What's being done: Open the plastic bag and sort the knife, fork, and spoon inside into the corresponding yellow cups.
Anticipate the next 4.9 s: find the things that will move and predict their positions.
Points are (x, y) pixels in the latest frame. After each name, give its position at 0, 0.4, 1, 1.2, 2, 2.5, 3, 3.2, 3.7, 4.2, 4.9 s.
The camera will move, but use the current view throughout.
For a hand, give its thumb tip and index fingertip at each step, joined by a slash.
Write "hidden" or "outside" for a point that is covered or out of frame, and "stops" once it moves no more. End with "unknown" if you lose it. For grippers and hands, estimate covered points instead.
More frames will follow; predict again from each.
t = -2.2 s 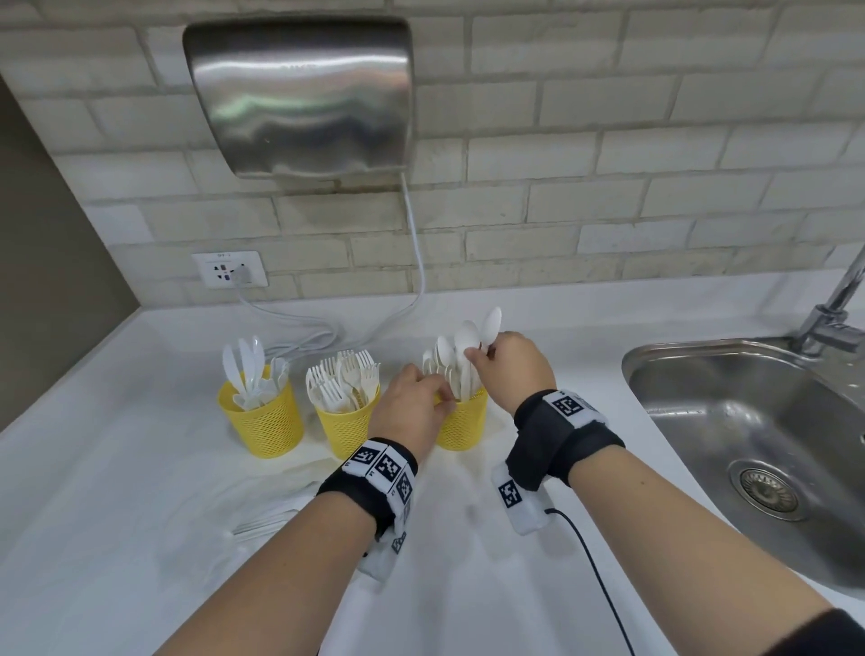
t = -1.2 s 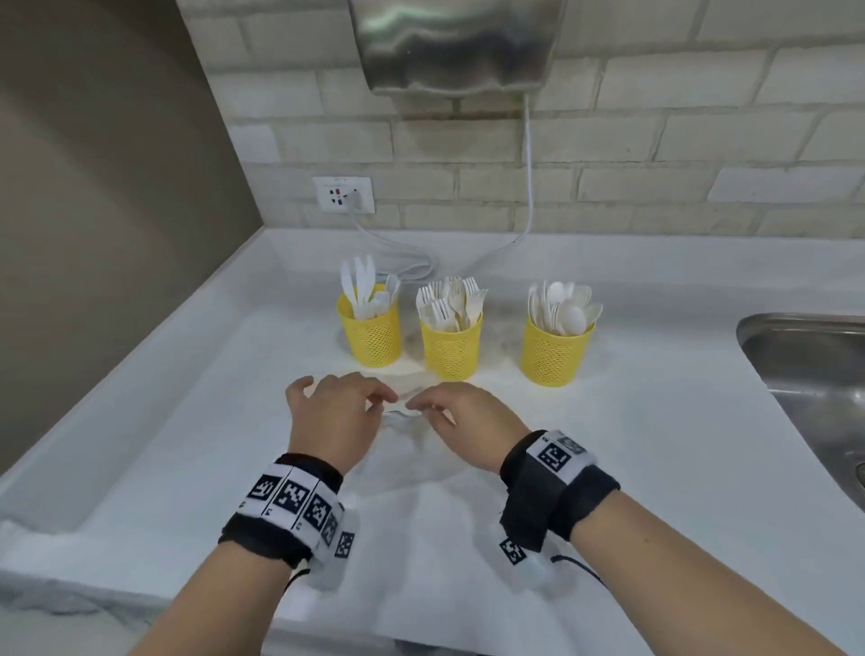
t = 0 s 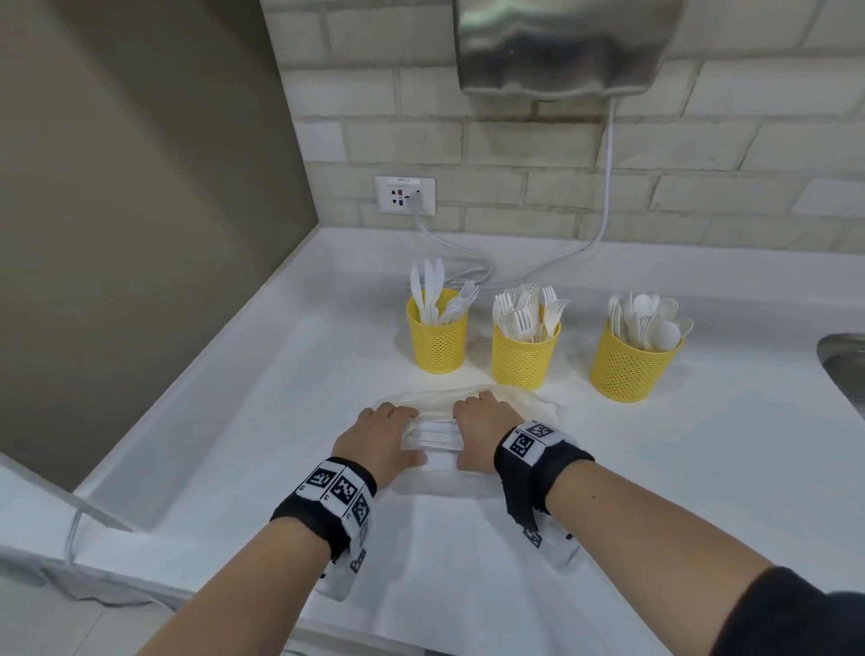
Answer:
clear plastic bag: (446, 440) (453, 445) (468, 471) (462, 475) (470, 455) (463, 463) (475, 460) (480, 463) (506, 498) stops
bunch of white plastic cutlery: (435, 433) (447, 426) (464, 418) (472, 418) (461, 411) (468, 448) (537, 354) (549, 336) (472, 394) (460, 375) (454, 353)
left hand: (425, 452)/(416, 408) (400, 420)/(393, 414) (427, 402)/(415, 414) (401, 400)/(393, 424) (442, 490)/(421, 430) (424, 477)/(415, 434) (411, 452)/(410, 442) (431, 457)/(417, 439) (466, 316)/(500, 389) (470, 332)/(489, 354) (479, 385)/(461, 371)
right hand: (458, 454)/(461, 421) (469, 438)/(469, 430) (461, 448)/(462, 421) (452, 439)/(459, 417) (466, 434)/(471, 419) (486, 479)/(499, 457) (521, 331)/(509, 364) (530, 309)/(523, 316) (470, 407)/(448, 381) (484, 421)/(442, 382) (479, 312)/(485, 306)

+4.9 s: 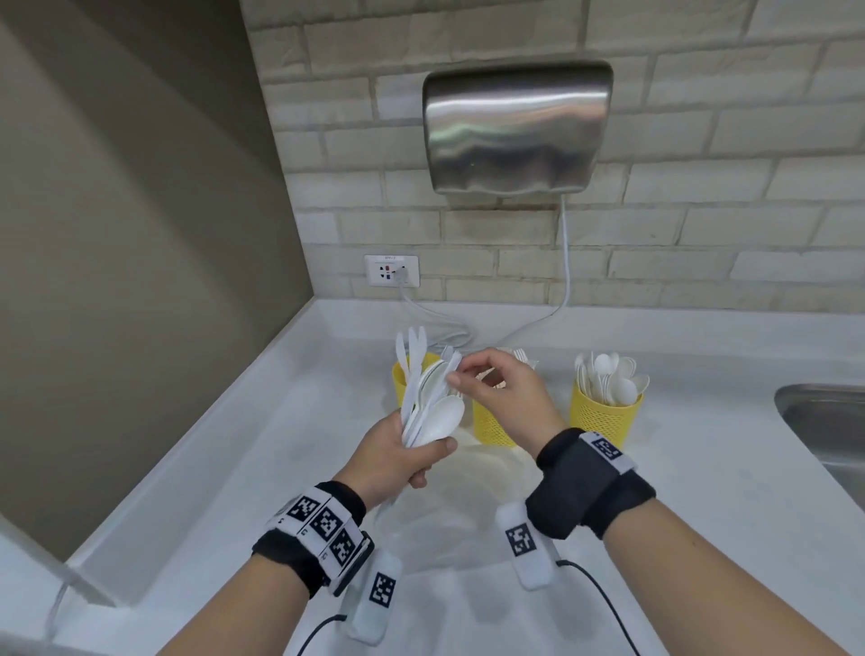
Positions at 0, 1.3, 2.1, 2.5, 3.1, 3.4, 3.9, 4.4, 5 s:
bunch of white plastic cutlery: (427, 413) (415, 419) (417, 427) (421, 424) (421, 419) (417, 415) (413, 408) (381, 375) (342, 377)
white plastic knives: hidden (514, 299) (463, 355) (463, 364) (510, 334) (461, 362) (450, 351) (476, 318) (450, 311)
left hand: (455, 442)/(439, 429) (423, 438)/(410, 432) (447, 448)/(425, 438) (441, 441)/(425, 428) (400, 466)/(397, 436) (386, 458)/(390, 429) (406, 424)/(392, 401) (382, 408)/(366, 415) (355, 405)/(352, 410)
right hand: (451, 375)/(457, 370) (516, 271)/(491, 284) (434, 389)/(442, 386) (435, 394)/(459, 410) (500, 308)/(500, 314) (426, 400)/(445, 390) (413, 379)/(420, 379) (475, 288)/(459, 310) (438, 279)/(434, 322)

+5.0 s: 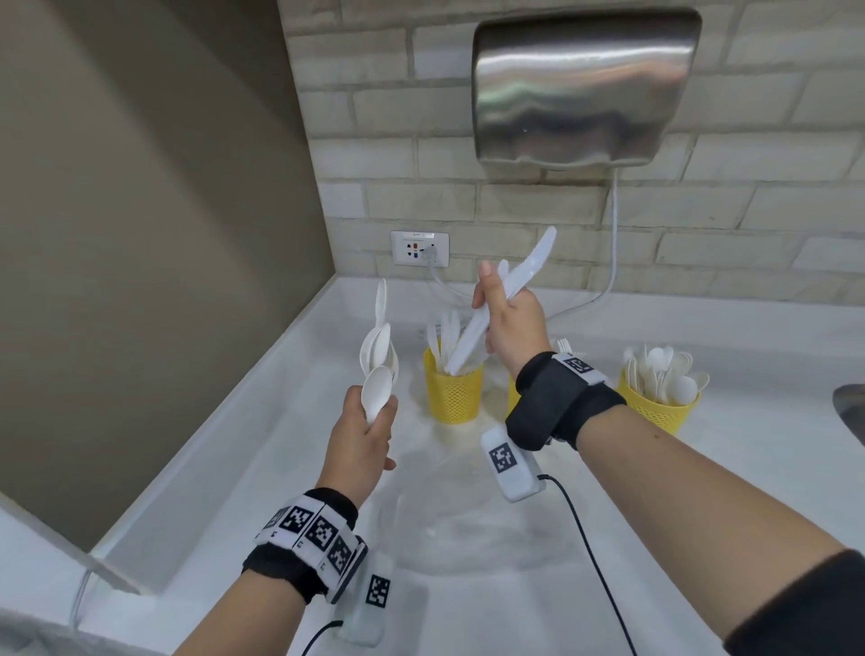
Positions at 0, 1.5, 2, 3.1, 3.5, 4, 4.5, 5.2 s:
bunch of white plastic cutlery: (377, 365) (454, 387) (459, 399) (478, 394) (469, 383) (472, 384) (488, 383) (473, 368)
white plastic forks: hidden hidden hidden (517, 404) (567, 353) (573, 373) (555, 381) (558, 328)
left hand: (391, 396)/(386, 401) (474, 405)/(468, 418) (490, 398)/(497, 395) (512, 394)/(520, 401) (494, 391)/(507, 399) (499, 394)/(519, 405) (510, 398)/(513, 419) (477, 384)/(465, 390)
right hand: (489, 261)/(481, 309) (468, 323)/(443, 312) (488, 377)/(485, 386) (506, 383)/(528, 404) (551, 343)/(561, 353) (570, 344)/(556, 371) (510, 364)/(518, 389) (523, 314)/(534, 329)

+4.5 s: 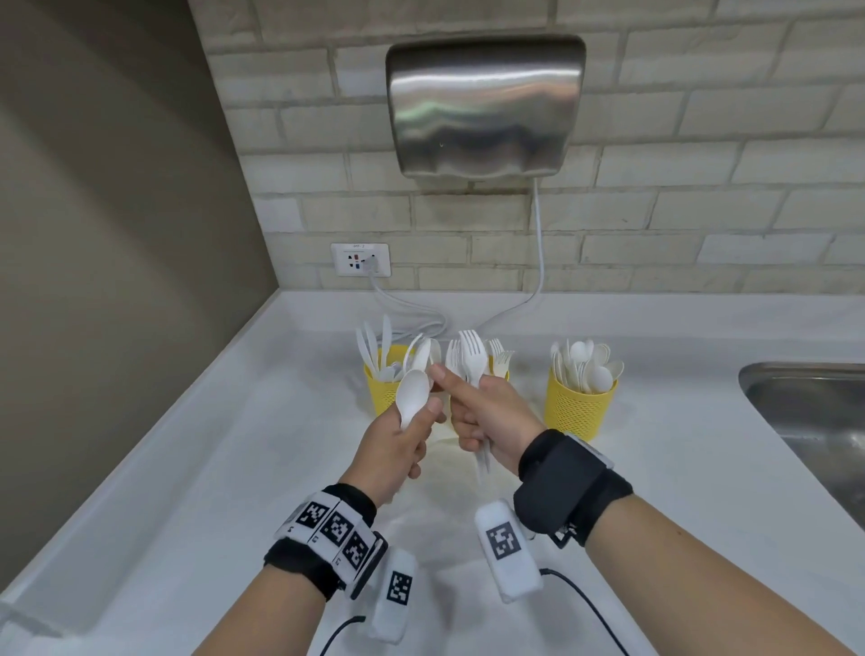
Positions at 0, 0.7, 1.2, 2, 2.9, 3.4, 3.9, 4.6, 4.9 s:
bunch of white plastic cutlery: (415, 385) (404, 373) (422, 369) (445, 352) (442, 354) (442, 356) (482, 352) (585, 340) (622, 355)
white plastic forks: (474, 379) (477, 329) (485, 312) (520, 332) (490, 344) (487, 363) hidden hidden hidden
left hand: (436, 399)/(440, 418) (407, 388)/(398, 394) (420, 393)/(402, 383) (470, 382)/(443, 374) (470, 384)/(442, 371) (469, 382)/(444, 373) (493, 368)/(488, 384) (596, 336)/(597, 350) (603, 343)/(604, 368)
right hand: (430, 366)/(443, 389) (442, 317)/(456, 332) (456, 311)/(462, 315) (506, 301)/(507, 345) (466, 352)/(486, 369) (480, 360)/(483, 344) (519, 321)/(508, 310) (576, 396)/(565, 369) (611, 374)/(614, 385)

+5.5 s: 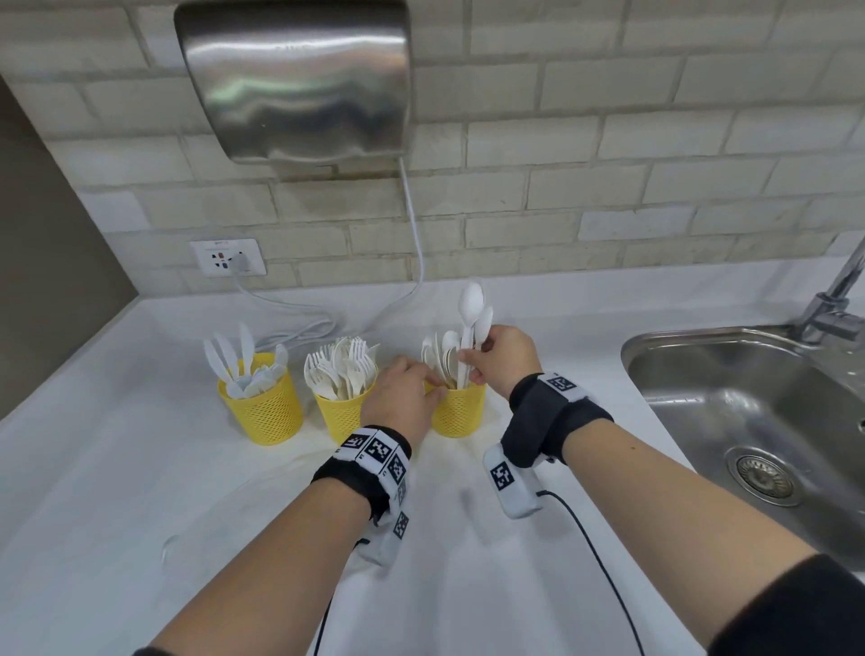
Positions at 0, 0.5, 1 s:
clear plastic bag: (250, 521) (250, 521) (299, 521)
bunch of white plastic cutlery: (472, 331) (466, 365) hidden
left hand: (442, 384)/(439, 380) (435, 387)/(440, 377) (305, 563)/(254, 475)
right hand: (463, 352)/(470, 357) (458, 379)/(467, 361) (310, 582)/(333, 469)

